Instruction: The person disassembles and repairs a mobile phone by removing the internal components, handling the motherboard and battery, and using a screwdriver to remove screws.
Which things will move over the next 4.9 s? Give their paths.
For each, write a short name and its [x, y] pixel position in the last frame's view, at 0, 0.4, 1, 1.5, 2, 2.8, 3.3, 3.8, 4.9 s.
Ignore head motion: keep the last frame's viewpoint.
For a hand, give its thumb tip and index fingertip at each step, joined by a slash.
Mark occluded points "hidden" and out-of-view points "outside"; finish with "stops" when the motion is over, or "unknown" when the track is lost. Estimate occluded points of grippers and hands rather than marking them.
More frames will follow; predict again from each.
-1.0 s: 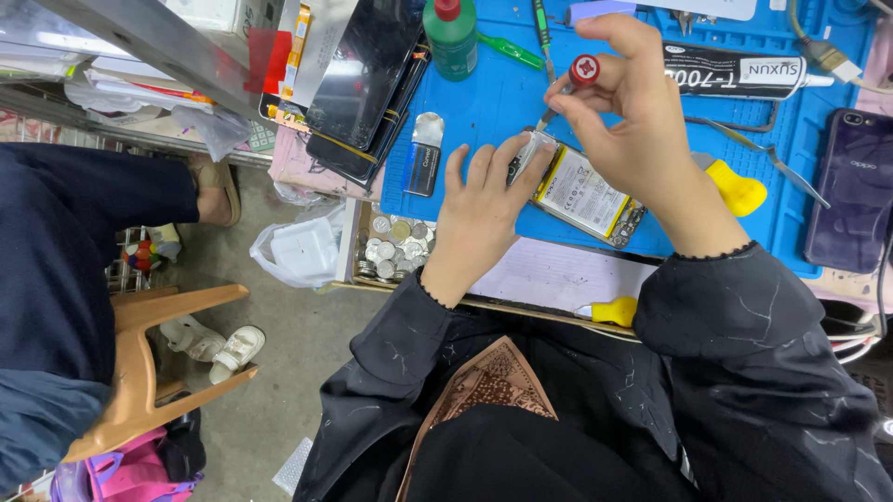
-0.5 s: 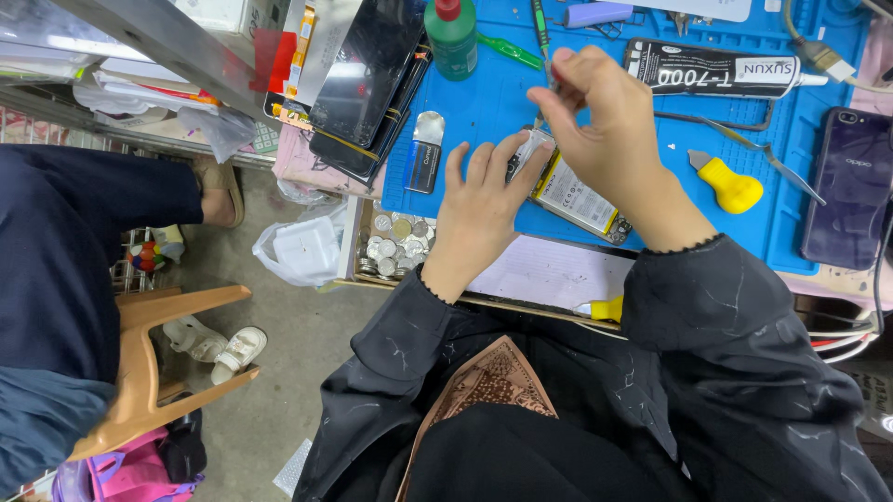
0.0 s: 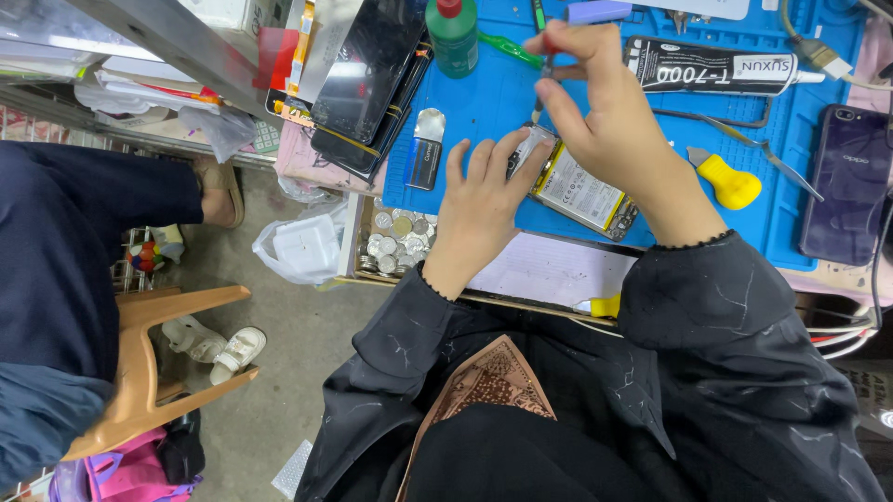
red-capped precision screwdriver: [543, 81] [525, 91] [543, 89] [539, 86] [554, 80] [640, 90] [621, 99] [612, 103] [597, 102]
left hand: [506, 197]/[544, 144] [513, 208]/[542, 146] [505, 197]/[545, 142] [506, 202]/[542, 143] [511, 211]/[544, 144] [519, 220]/[538, 166] [516, 214]/[536, 164] stops
right hand: [542, 99]/[555, 46] [519, 109]/[528, 67] [527, 93]/[551, 47] [528, 89]/[548, 45] [545, 94]/[578, 45] [635, 86]/[699, 51] [614, 96]/[669, 59] [606, 100]/[657, 55] [590, 120]/[636, 64]

